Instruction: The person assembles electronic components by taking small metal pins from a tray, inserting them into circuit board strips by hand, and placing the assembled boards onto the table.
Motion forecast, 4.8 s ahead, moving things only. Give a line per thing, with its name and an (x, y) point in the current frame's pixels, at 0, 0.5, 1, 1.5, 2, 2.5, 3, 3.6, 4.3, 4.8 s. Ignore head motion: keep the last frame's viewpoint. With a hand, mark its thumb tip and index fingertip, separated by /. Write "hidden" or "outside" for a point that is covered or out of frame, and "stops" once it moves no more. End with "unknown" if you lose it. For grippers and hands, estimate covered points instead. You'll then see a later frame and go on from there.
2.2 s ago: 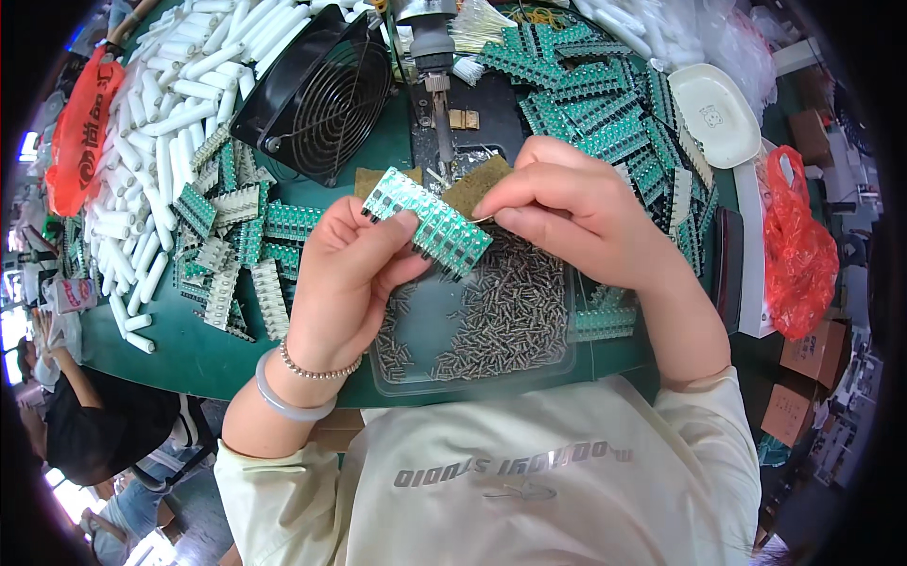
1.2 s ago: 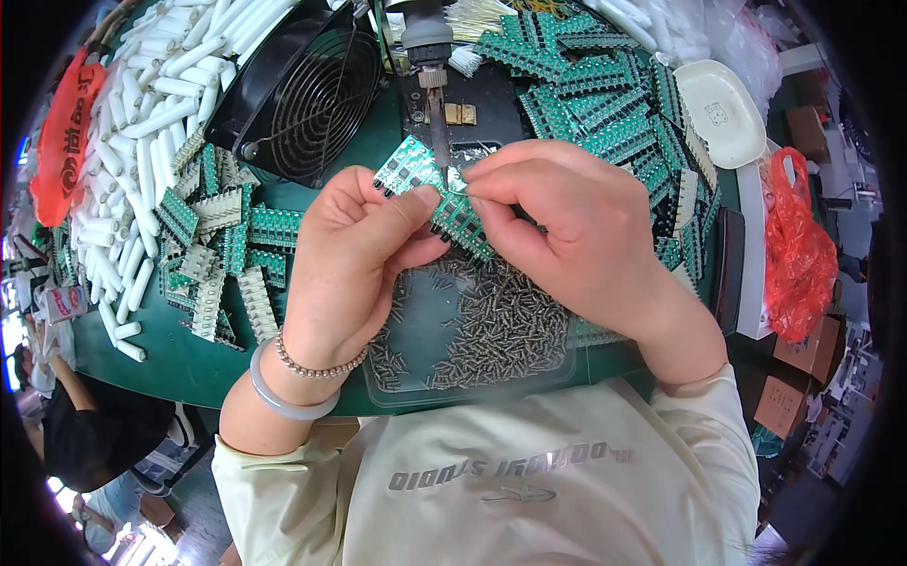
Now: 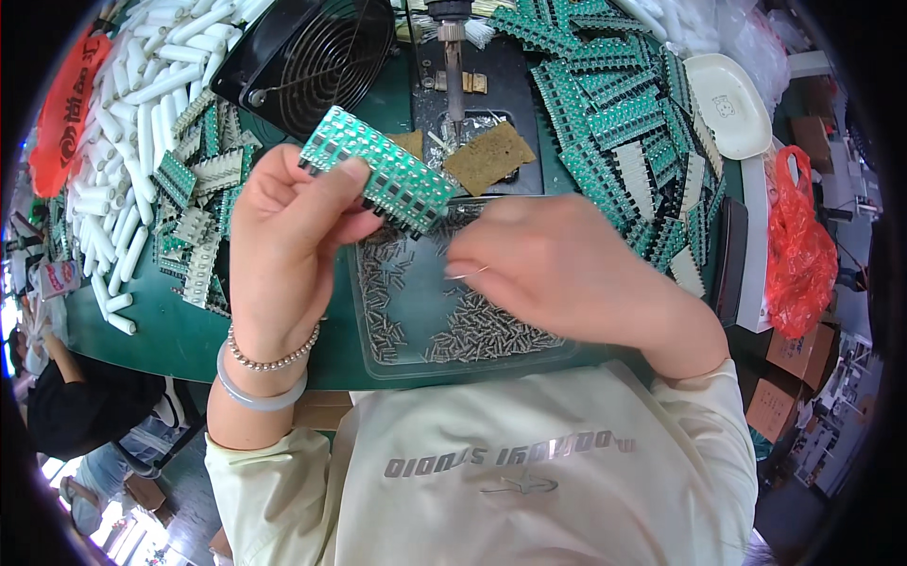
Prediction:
green circuit board strip: (378, 170) (364, 192) (389, 305) (402, 320) (408, 316) (466, 317) (457, 241) (459, 177) (463, 168) (459, 165)
thin solder wire: (471, 273) (473, 297) (476, 334) (472, 337) (460, 340) (491, 295) (495, 192) (467, 168) (476, 158) (471, 154)
left hand: (351, 165)/(334, 174) (309, 185)/(321, 170) (382, 248)/(433, 237) (401, 271)/(452, 251) (438, 304)/(460, 273) (413, 282)/(426, 258) (403, 228)/(385, 225) (426, 164)/(407, 169) (432, 153)/(413, 160) (430, 153)/(411, 157)
right hand: (475, 274)/(474, 258) (463, 274)/(453, 257) (448, 298)/(470, 316) (455, 308)/(515, 320) (459, 314)/(512, 318) (494, 280)/(518, 277) (520, 203)/(511, 186) (494, 185)/(493, 168) (506, 169)/(505, 159) (501, 168)/(500, 158)

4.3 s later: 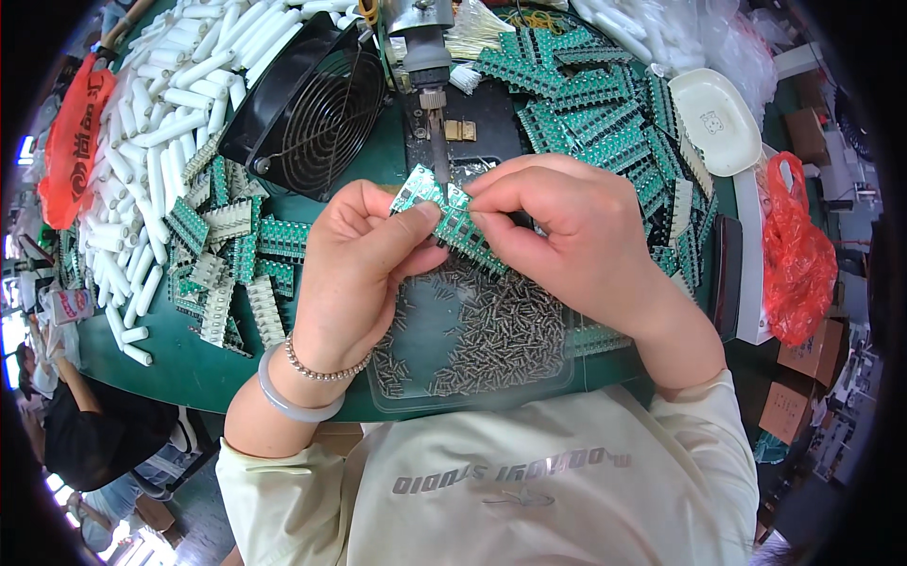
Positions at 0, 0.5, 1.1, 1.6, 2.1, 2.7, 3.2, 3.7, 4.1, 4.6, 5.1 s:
green circuit board strip: (453, 221) (449, 219) (393, 234) (375, 273) (368, 308) (343, 398) (329, 362) (305, 341) (454, 556) hidden hidden
thin solder wire: (465, 211) (461, 207) (530, 298) (500, 307) (474, 315) (481, 363) hidden hidden hidden hidden hidden
left hand: (425, 208)/(408, 215) (423, 208)/(405, 213) (353, 230)/(336, 236) (323, 270)/(301, 268) (302, 308)/(307, 270) (317, 344)/(347, 311) (289, 356)/(285, 338) (269, 346)/(263, 336) (430, 542)/outside unknown
right hand: (493, 219)/(491, 211) (488, 218)/(487, 210) (503, 287)/(509, 282) (444, 326)/(434, 314) (496, 321)/(489, 313) (472, 376)/(483, 366) (552, 362)/(554, 354) (582, 304)/(589, 297) (577, 311)/(582, 303) (580, 289)/(584, 281) (589, 287)/(597, 286)

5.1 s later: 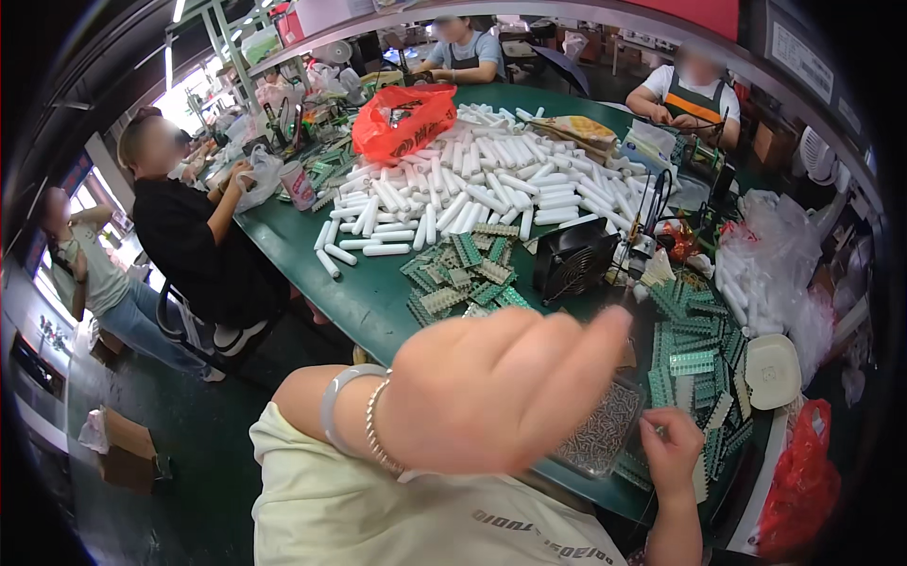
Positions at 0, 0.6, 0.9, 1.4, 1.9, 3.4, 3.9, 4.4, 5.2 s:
green circuit board strip: hidden hidden (516, 326) (505, 287) (520, 298) (614, 446) (629, 409) stops
left hand: (572, 358)/(598, 330) (528, 352)/(539, 338) (524, 296)/(532, 290) (498, 256)/(507, 250) (514, 275)/(516, 266) (601, 455)/(609, 437) (417, 426)/(419, 421) unknown
right hand: (645, 424)/(651, 422) (644, 425)/(650, 423) (649, 424)/(655, 420) (654, 420)/(660, 417) (654, 419)/(661, 415) (599, 472)/(596, 462) (619, 449)/(619, 436) stops

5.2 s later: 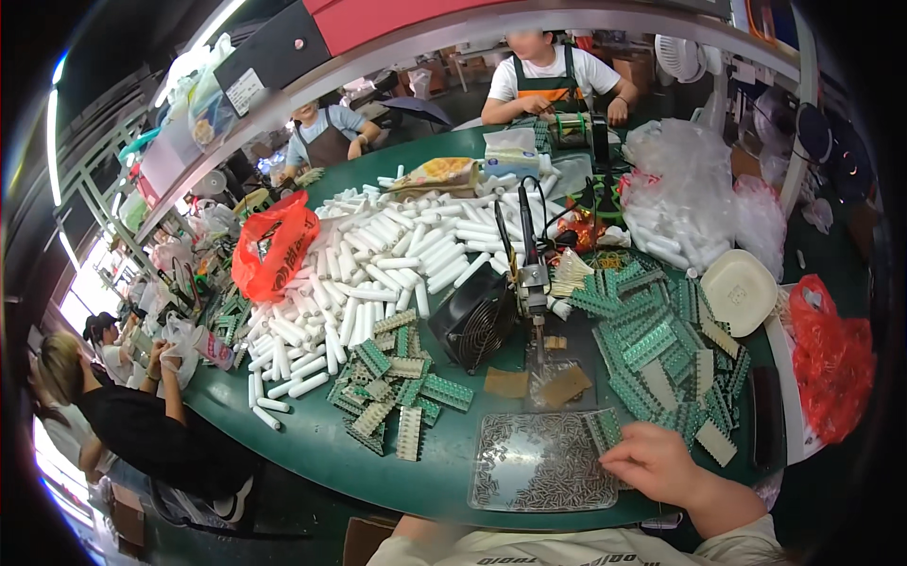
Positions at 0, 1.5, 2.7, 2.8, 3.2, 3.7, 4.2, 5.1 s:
green circuit board strip: (607, 433) (595, 420) (497, 464) (499, 471) (503, 476) (512, 479) (552, 472) (537, 390)
thin solder wire: hidden hidden (569, 461) (555, 460) (554, 463) (565, 465) (572, 447) (582, 371)
right hand: (607, 470)/(605, 458) (606, 459)/(603, 449) (552, 454)/(548, 442) (543, 458)/(539, 448) (544, 455)/(543, 447) (548, 462)/(555, 452) (557, 453)/(559, 442) (591, 378)/(586, 371)

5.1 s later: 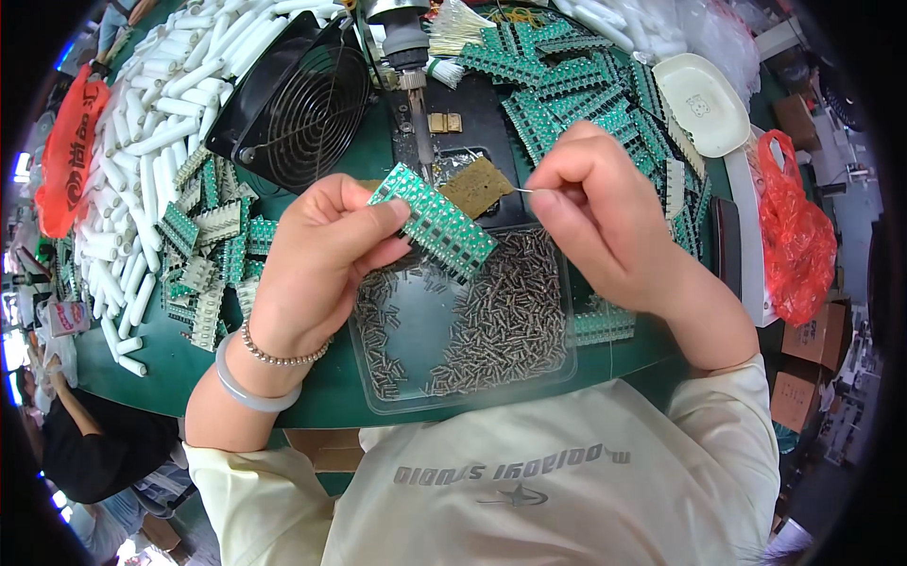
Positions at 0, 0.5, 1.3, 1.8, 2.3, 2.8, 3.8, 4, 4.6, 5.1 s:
green circuit board strip: (434, 222) (443, 215) (443, 214) (441, 212) (450, 224) (308, 249) (308, 255) (300, 257) (329, 276) (347, 357)
thin solder wire: (520, 190) (452, 203) (450, 196) (448, 194) (462, 193) (494, 316) (445, 352) (437, 357) (450, 371) (469, 392)
left hand: (395, 211)/(377, 210) (415, 204)/(396, 203) (411, 200)/(397, 205) (409, 199)/(396, 201) (412, 208)/(398, 206) (249, 247)/(237, 250) (243, 259)/(249, 251) (236, 261)/(242, 253) (264, 265)/(276, 254) (335, 311)/(397, 271)
right hand: (539, 204)/(529, 189) (477, 213)/(477, 195) (483, 203)/(481, 192) (483, 203)/(478, 192) (498, 203)/(497, 191) (498, 301)/(493, 289) (457, 354)/(451, 346) (467, 335)/(461, 326) (442, 323)/(429, 316) (431, 332)/(434, 340)

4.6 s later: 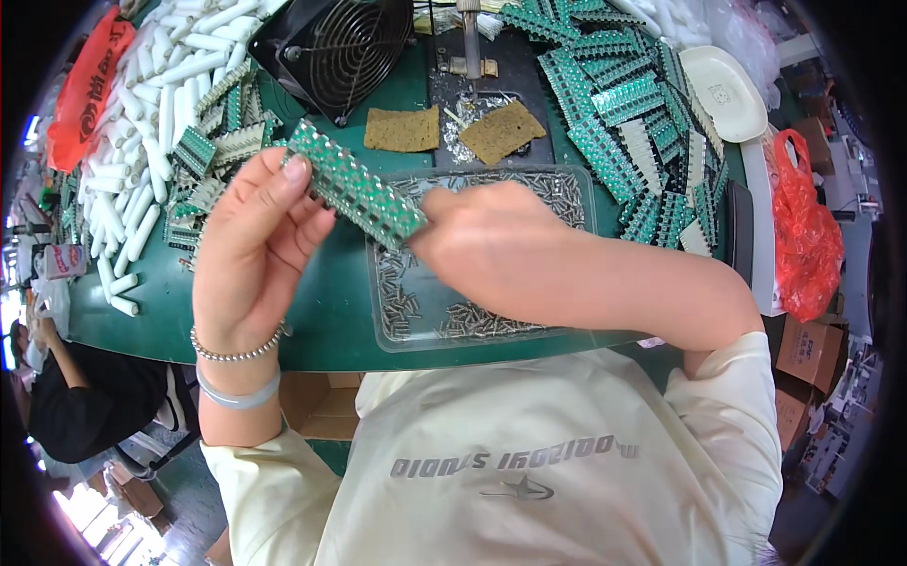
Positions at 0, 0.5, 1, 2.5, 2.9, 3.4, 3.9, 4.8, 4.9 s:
green circuit board strip: (356, 185) (368, 261) (398, 277) (531, 210) (533, 212) (504, 187) (502, 161) (499, 144) (499, 144)
thin solder wire: (476, 292) (509, 291) (521, 281) hidden hidden hidden (489, 135) (487, 113) (487, 113)
small coiled metal pin: hidden (447, 204) (468, 210) hidden hidden hidden hidden hidden hidden
left hand: (289, 166)/(302, 158) (364, 204)/(431, 180) (404, 206)/(450, 205) (476, 231)/(466, 214) (480, 235)/(471, 210) (446, 164)/(440, 163) (452, 132)/(447, 130) (447, 111)/(446, 112) (446, 112)/(446, 113)
right hand: (463, 258)/(451, 248) (472, 223)/(481, 219) (482, 227)/(506, 221) (534, 228)/(524, 190) (534, 225)/(526, 192) (539, 185)/(534, 168) (522, 149)/(517, 131) (523, 125)/(519, 112) (523, 124)/(519, 112)

